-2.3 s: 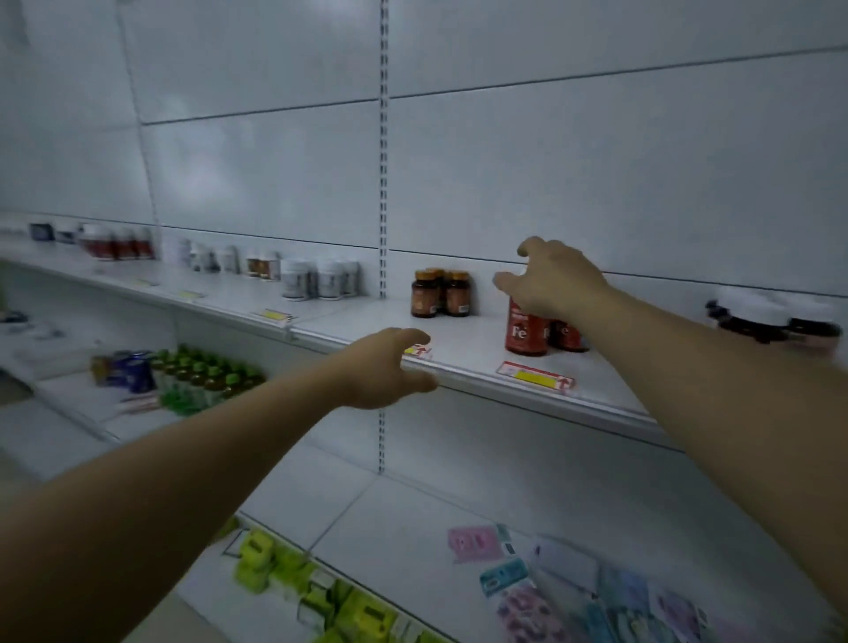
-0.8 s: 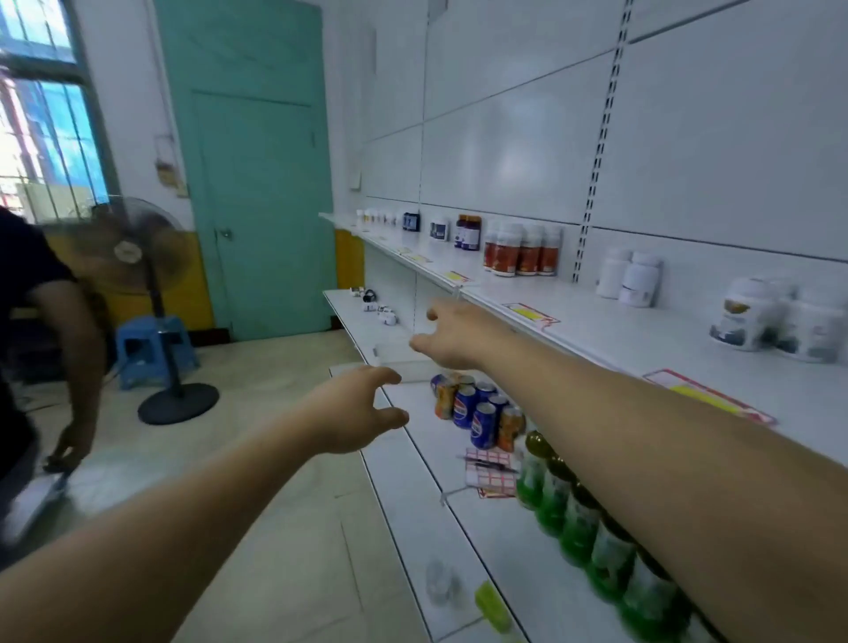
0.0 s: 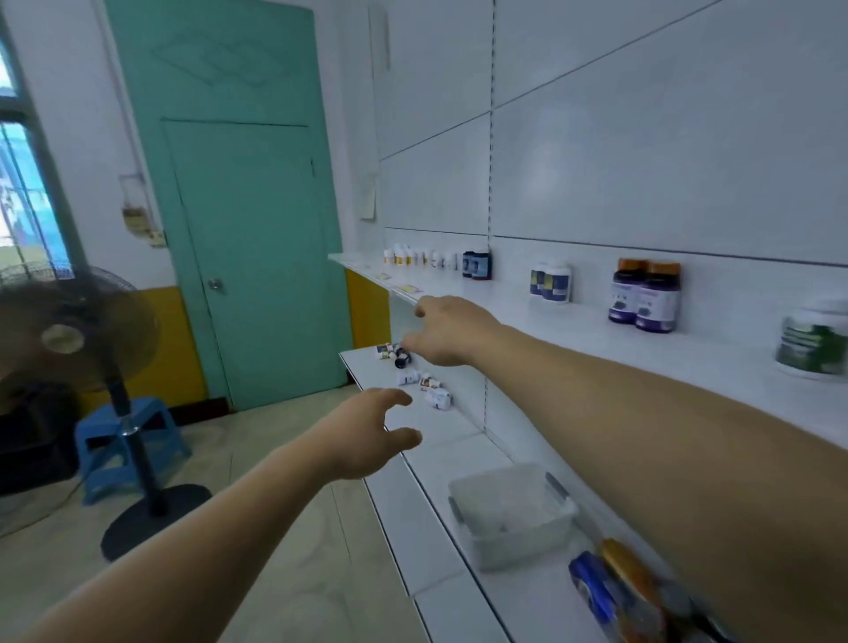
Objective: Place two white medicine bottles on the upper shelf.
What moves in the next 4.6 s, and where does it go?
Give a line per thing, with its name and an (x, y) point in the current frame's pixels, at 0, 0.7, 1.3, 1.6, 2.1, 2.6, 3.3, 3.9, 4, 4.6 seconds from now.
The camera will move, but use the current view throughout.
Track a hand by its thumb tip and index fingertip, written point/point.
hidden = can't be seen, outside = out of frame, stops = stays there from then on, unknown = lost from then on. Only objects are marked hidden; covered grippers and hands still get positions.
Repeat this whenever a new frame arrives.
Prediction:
white bottle with blue-striped label: (407, 378) (407, 378) (407, 378) (407, 378) (409, 377) (382, 367) (326, 296) (313, 276) (312, 275) (270, 290)
white bottle with blue-striped label: (439, 398) (439, 398) (439, 398) (439, 398) (431, 399) (389, 382) (333, 307) (323, 286) (319, 283) (257, 300)
left hand: (421, 429)/(413, 393) (324, 369)/(325, 362) (354, 367)/(358, 364) (375, 368)/(381, 367) (401, 384)/(414, 373) (378, 363)/(385, 365) (323, 291)/(334, 290) (314, 281)/(318, 266) (314, 280)/(317, 264) (277, 283)/(273, 273)
right hand: (403, 332)/(417, 305) (343, 348)/(360, 344) (388, 370)/(405, 372) (403, 379)/(420, 383) (419, 402)/(439, 390) (390, 374)/(387, 379) (333, 300)/(332, 301) (318, 277)/(327, 278) (315, 274)/(322, 271) (246, 274)/(265, 279)

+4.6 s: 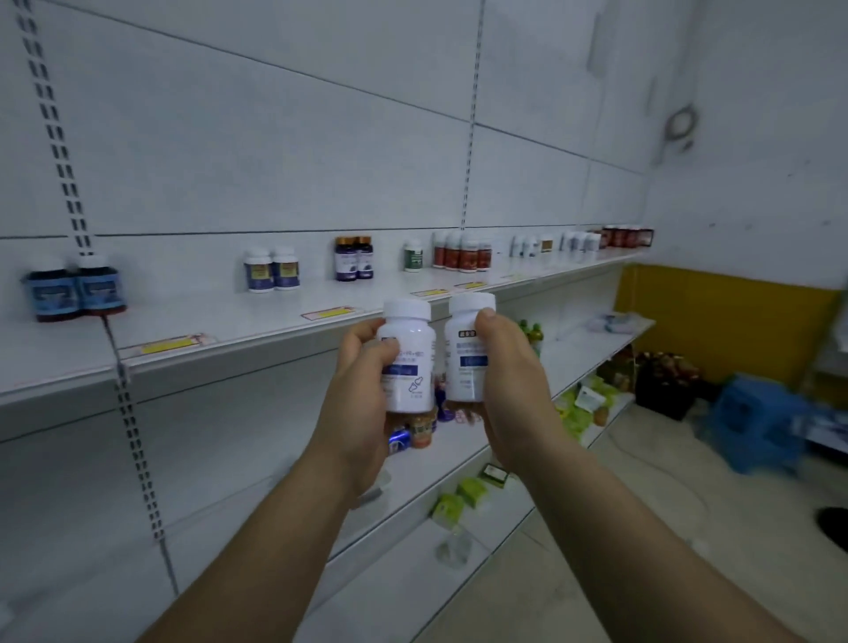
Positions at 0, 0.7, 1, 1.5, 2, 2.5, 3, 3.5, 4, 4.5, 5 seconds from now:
white bottle with blue-striped label: (407, 355) (522, 282) (561, 271) (586, 255) (527, 246) (513, 250) (506, 248) (528, 248) hidden hidden hidden
white bottle with blue-striped label: (469, 349) (552, 281) (589, 267) (613, 247) (550, 239) (523, 247) (518, 246) (533, 248) hidden hidden hidden
left hand: (394, 341)/(402, 321) (512, 272)/(521, 263) (555, 261)/(563, 255) (585, 248)/(587, 247) (533, 253)/(521, 242) (512, 256)/(500, 243) (503, 256)/(492, 237) (530, 255)/(510, 246) (547, 303)/(522, 292) (511, 414)/(476, 417) (283, 549)/(223, 572)
right hand: (481, 308)/(460, 311) (566, 259)/(554, 273) (600, 248)/(591, 259) (624, 232)/(612, 238) (543, 235)/(542, 231) (514, 246)/(508, 237) (507, 249)/(500, 235) (514, 230)/(500, 218) (525, 245)/(495, 229) (479, 374)/(430, 361) (206, 516)/(154, 495)

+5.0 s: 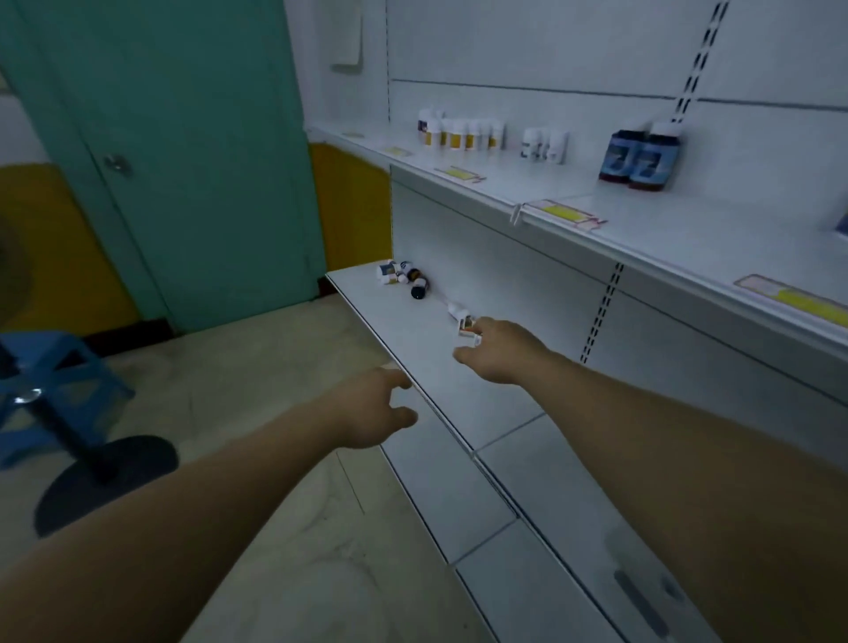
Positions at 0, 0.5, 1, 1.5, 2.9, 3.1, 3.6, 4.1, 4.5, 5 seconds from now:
white bottle with orange and green label: (466, 322) (466, 322) (466, 322) (475, 327) (337, 199) (330, 176) (358, 181) (599, 318) hidden hidden
white bottle with orange and green label: (470, 335) (470, 335) (470, 335) (486, 337) (339, 206) (327, 183) (322, 211) (681, 439) hidden hidden
left hand: (419, 406)/(411, 374) (388, 333)/(395, 321) (434, 321)/(441, 313) (468, 331)/(479, 320) (338, 177)/(351, 193) (329, 156)/(342, 167) (357, 139)/(385, 126) (630, 242)/(679, 208) unknown
right hand: (454, 347)/(475, 315) (444, 329)/(469, 328) (471, 331)/(491, 338) (472, 333)/(493, 333) (353, 188)/(362, 195) (347, 161)/(352, 168) (358, 173)/(370, 184) outside/(826, 373) unknown

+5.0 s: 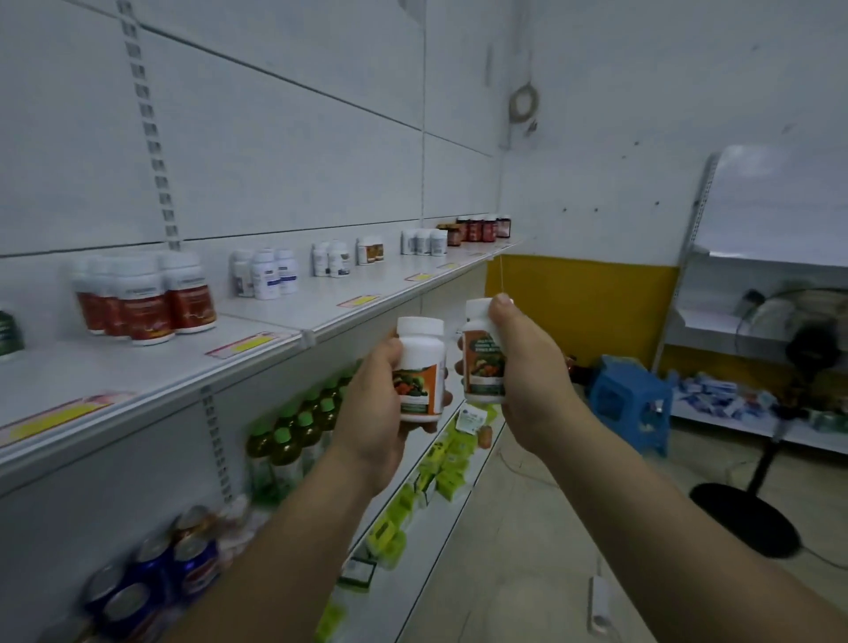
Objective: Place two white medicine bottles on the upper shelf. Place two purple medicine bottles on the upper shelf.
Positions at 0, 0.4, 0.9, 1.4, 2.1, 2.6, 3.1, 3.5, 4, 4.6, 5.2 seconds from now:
white bottle with orange and green label: (419, 370) (474, 308) (440, 256) (418, 242) (380, 251) (391, 246) hidden hidden hidden hidden hidden
white bottle with orange and green label: (485, 351) (521, 298) (467, 246) (429, 237) (393, 247) (393, 248) hidden hidden hidden hidden hidden
left hand: (398, 344)/(435, 349) (463, 289)/(482, 292) (436, 243)/(443, 245) (423, 236)/(411, 228) (386, 255)/(369, 244) (396, 249)/(371, 240) (406, 285)/(375, 278) (408, 456)/(353, 480) unknown
right hand: (491, 295)/(470, 321) (526, 266)/(509, 281) (469, 225)/(458, 234) (422, 219)/(415, 228) (384, 243)/(374, 236) (386, 231)/(375, 220) (381, 244)/(344, 226) (359, 391)/(254, 369) unknown

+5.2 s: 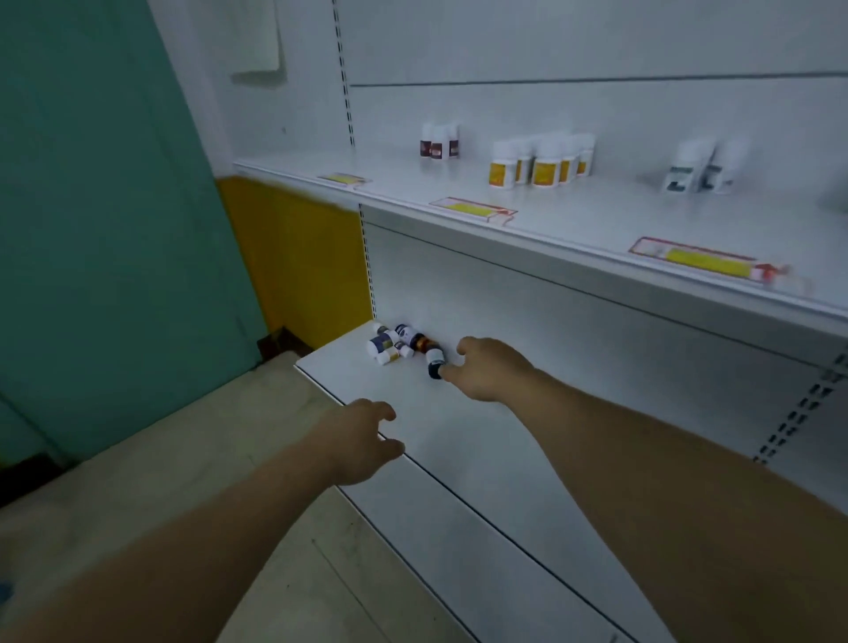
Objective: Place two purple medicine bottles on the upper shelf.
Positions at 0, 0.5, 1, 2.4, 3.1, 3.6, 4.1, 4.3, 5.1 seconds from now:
white bottle with navy and gold label: (382, 343) (382, 343) (383, 341) (262, 256) (354, 326) hidden hidden hidden hidden
purple bottle with copper cap: (435, 361) (435, 361) (433, 355) (300, 294) (399, 549) hidden hidden hidden hidden
left hand: (405, 439)/(395, 409) (347, 350)/(347, 337) (371, 338)/(377, 326) (237, 210)/(256, 247) (295, 218)/(323, 333) unknown
right hand: (439, 365)/(460, 351) (406, 341)/(425, 343) (414, 354)/(439, 350) (272, 256)/(288, 258) (318, 396)/(365, 398) unknown

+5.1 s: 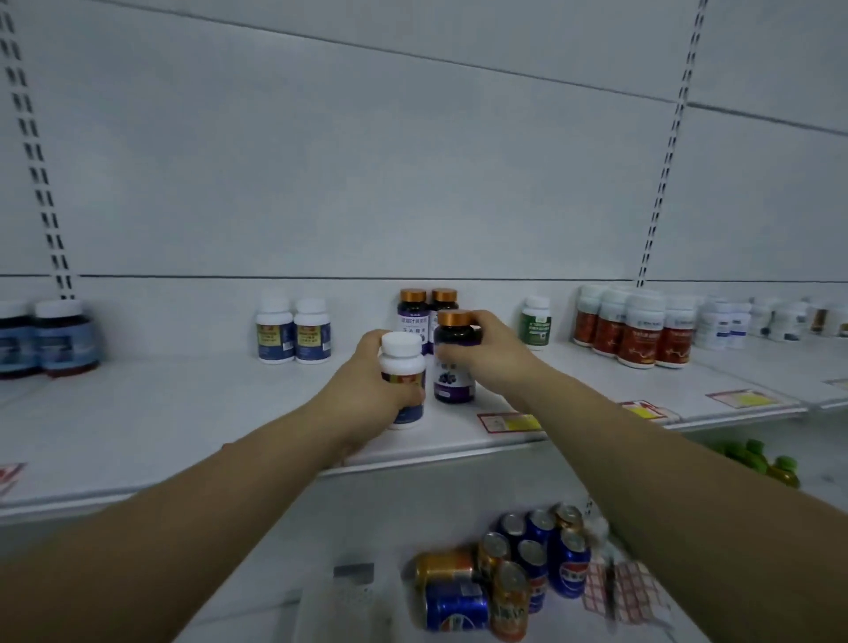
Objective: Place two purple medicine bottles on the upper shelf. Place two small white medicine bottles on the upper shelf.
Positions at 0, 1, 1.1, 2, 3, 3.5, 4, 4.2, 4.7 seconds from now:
white bottle with navy and gold label: (401, 378) (408, 365) (400, 366) (275, 339) (235, 347) hidden hidden hidden hidden
purple bottle with copper cap: (456, 357) (427, 330) (430, 330) (426, 330) hidden hidden hidden hidden hidden
left hand: (424, 387)/(406, 336) (427, 395)/(403, 340) (413, 394)/(394, 342) (291, 363)/(267, 318) outside unknown
right hand: (437, 345)/(449, 319) (416, 337)/(433, 304) (415, 325)/(437, 284) (313, 381)/(333, 362) outside unknown

